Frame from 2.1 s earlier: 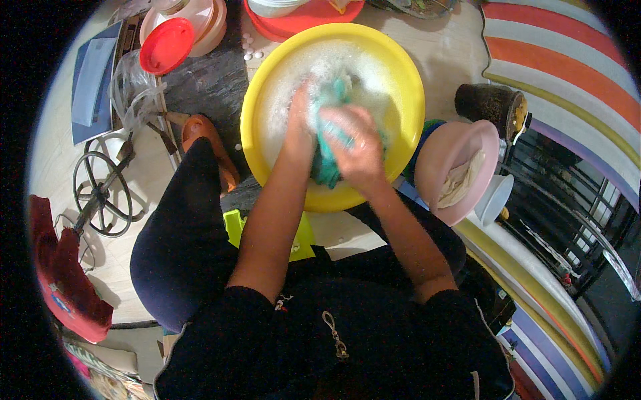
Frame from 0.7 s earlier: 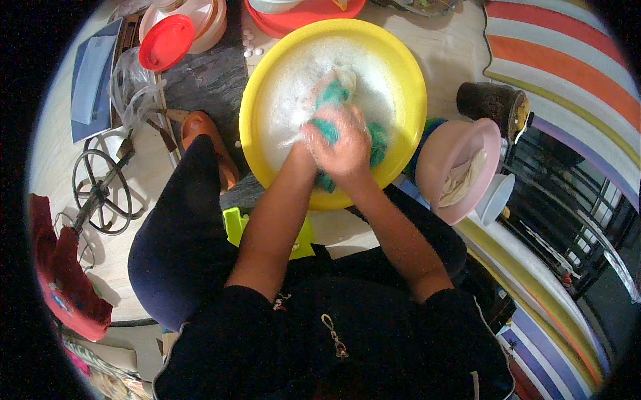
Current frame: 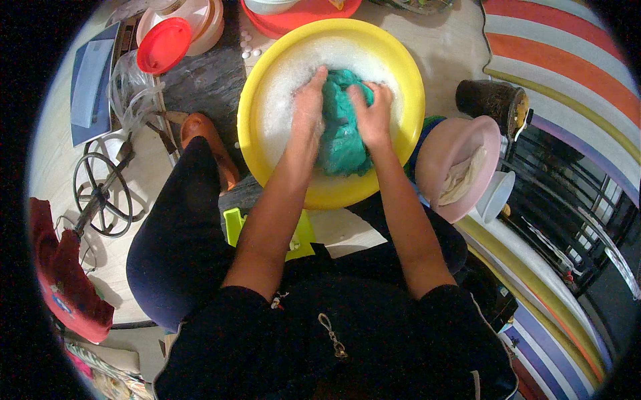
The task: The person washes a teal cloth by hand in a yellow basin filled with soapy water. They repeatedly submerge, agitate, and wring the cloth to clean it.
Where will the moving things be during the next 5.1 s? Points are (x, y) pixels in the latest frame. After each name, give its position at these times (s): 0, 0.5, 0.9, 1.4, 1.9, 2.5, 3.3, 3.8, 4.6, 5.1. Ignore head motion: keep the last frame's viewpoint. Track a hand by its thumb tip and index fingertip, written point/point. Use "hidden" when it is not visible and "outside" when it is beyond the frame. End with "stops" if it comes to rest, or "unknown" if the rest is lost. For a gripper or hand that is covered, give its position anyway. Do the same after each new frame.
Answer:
teal cloth: (344, 124) (331, 124) (344, 126) (335, 133) (337, 122) (346, 130) (349, 131) (344, 128) (364, 125) (364, 133)
left hand: (321, 70)/(329, 72) (325, 75)/(339, 78) (328, 77)/(341, 83) (307, 70)/(318, 72) (325, 81)/(340, 85) (337, 75)/(339, 84) (337, 85)/(345, 84) (331, 79)/(338, 84) (357, 88)/(367, 82) (336, 77)/(370, 86)
right hand: (349, 91)/(367, 85) (326, 140)/(321, 116) (334, 104)/(347, 100) (337, 110)/(347, 95) (313, 126)/(311, 112) (352, 84)/(359, 86) (351, 86)/(361, 82) (347, 87)/(354, 86) (366, 86)/(373, 77) (347, 134)/(361, 95)

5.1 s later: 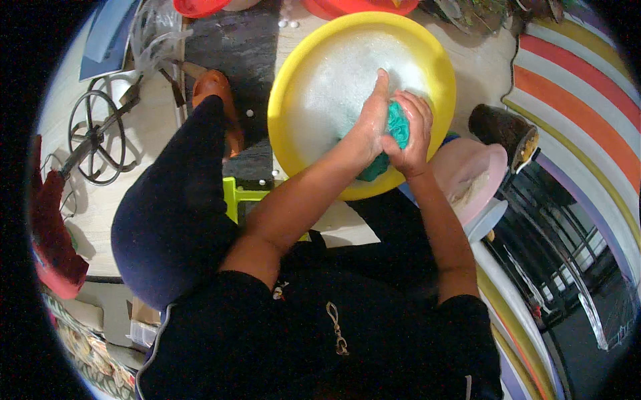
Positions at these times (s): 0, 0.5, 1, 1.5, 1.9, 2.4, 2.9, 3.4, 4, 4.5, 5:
teal cloth: (393, 135) (385, 146) (403, 144) (414, 152) (430, 165) (448, 143) (419, 180) (392, 162) (442, 202) (436, 171) (375, 173)
left hand: (380, 73)/(408, 91) (395, 92)/(412, 105) (390, 170)/(391, 143) (408, 133)/(398, 132) (480, 103)/(446, 88) outside (357, 235)/(383, 206) (404, 215)/(414, 202) (332, 143)/(349, 153) (354, 144)/(367, 113) (357, 87)/(395, 100)
right hand: (379, 132)/(402, 98) (402, 107)/(400, 107) (471, 99)/(455, 112) (537, 155)/(516, 151) (471, 214)/(480, 183) (567, 187)/(558, 173) (533, 183)/(526, 164) (459, 182)/(440, 157) (517, 234)/(506, 214) (532, 228)/(528, 205) (409, 225)/(384, 202)

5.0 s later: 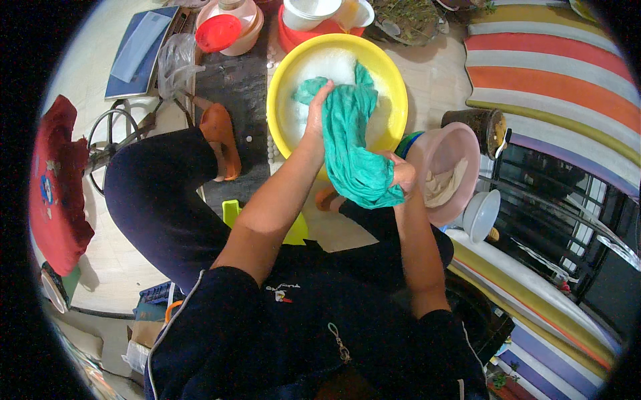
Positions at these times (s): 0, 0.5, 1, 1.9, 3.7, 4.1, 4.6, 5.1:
teal cloth: (351, 140) (356, 102) (332, 127) (352, 114) (338, 111) (337, 116) (338, 111) (338, 109)
left hand: (326, 81)/(354, 87) (335, 76)/(364, 81) (300, 94)/(335, 97) (375, 134)/(368, 122) (347, 94)/(350, 98) (338, 88)/(328, 97) (330, 86)/(346, 90) (339, 84)/(345, 88)
right hand: (390, 180)/(363, 162) (347, 126)/(386, 98) (341, 168)/(331, 139) (378, 126)/(378, 109) (356, 97)/(359, 96) (347, 127)/(358, 111) (333, 116)/(342, 102) (347, 97)/(353, 99)

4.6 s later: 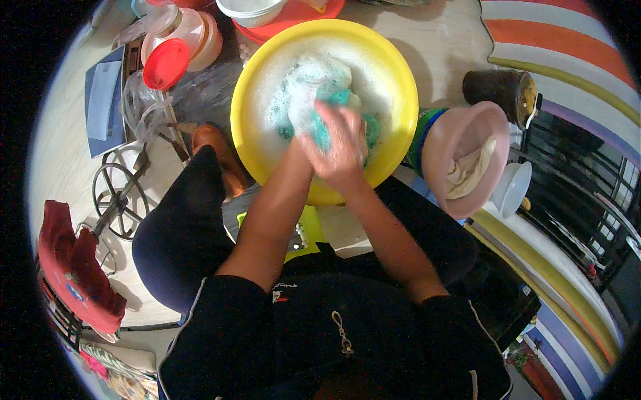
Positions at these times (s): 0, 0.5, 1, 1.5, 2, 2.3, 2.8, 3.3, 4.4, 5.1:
teal cloth: (329, 118) (329, 114) (336, 116) (331, 110) (333, 113) (341, 111) (341, 111) (333, 108) (340, 117) (336, 118)
left hand: (316, 83)/(336, 83) (324, 81)/(333, 83) (332, 83)/(333, 86) (318, 86)/(331, 81) (338, 82)/(344, 84) (332, 76)/(336, 87) (313, 75)/(331, 79) (328, 81)/(335, 85) (332, 87)/(339, 92) (330, 77)/(330, 81)
right hand: (320, 133)/(327, 113) (336, 99)/(345, 97) (349, 112)/(353, 102) (329, 105)/(338, 93) (350, 90)/(351, 93) (352, 118)/(360, 99) (337, 132)/(331, 123) (327, 100)/(337, 102) (349, 81)/(354, 93) (347, 110)/(351, 90)

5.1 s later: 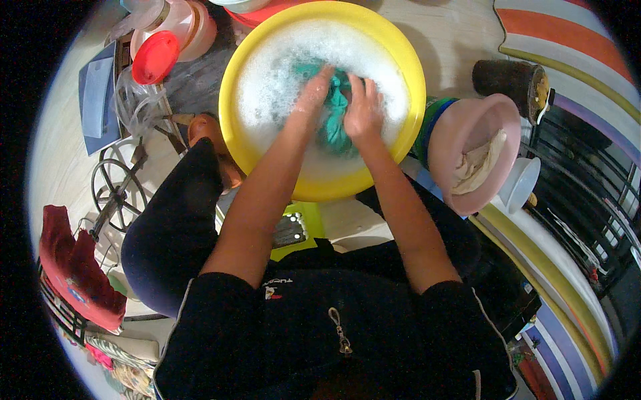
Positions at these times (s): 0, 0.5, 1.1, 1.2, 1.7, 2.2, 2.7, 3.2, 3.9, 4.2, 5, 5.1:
teal cloth: (335, 108) (330, 112) (337, 101) (331, 103) (322, 102) (339, 105) (336, 108) (320, 97) (348, 128) (375, 141) (411, 151) (366, 130)
left hand: (328, 64)/(329, 69) (321, 75)/(335, 75) (332, 63)/(337, 66) (326, 65)/(330, 68) (314, 69)/(332, 68) (327, 68)/(336, 75) (315, 62)/(324, 66) (320, 75)/(324, 85) (357, 91)/(377, 92) (406, 142)/(381, 122) (319, 110)/(332, 55) (309, 106)/(315, 51)
right hand: (346, 100)/(351, 78) (338, 76)/(344, 79) (357, 78)/(364, 81) (348, 91)/(356, 83) (326, 98)/(333, 88) (352, 68)/(359, 74) (362, 72)/(356, 77) (312, 97)/(326, 98) (340, 134)/(374, 67) (395, 125)/(414, 77) (562, 208)/(611, 121) (415, 154)/(437, 77)

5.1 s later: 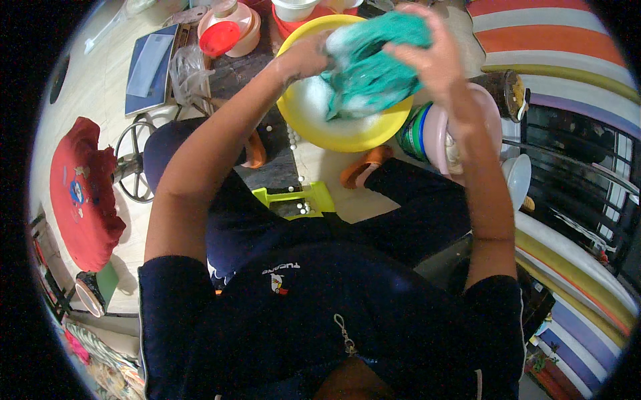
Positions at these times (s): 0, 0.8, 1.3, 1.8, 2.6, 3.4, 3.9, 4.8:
teal cloth: (373, 65) (337, 105) (357, 87) (408, 63) (398, 63) (408, 51) (410, 53) (389, 88)
left hand: (337, 64)/(342, 36) (328, 117)/(329, 93) (345, 101)/(349, 58) (427, 85)/(417, 17) (400, 70)/(392, 42) (389, 80)/(379, 54) (379, 58)/(370, 44) (402, 61)/(411, 22)
right hand: (396, 45)/(399, 14) (339, 109)/(341, 89) (362, 82)/(351, 61) (427, 19)/(422, 6) (421, 33)/(420, 29) (461, 4)/(466, 8) (496, 42)/(488, 20) (391, 76)/(425, 27)

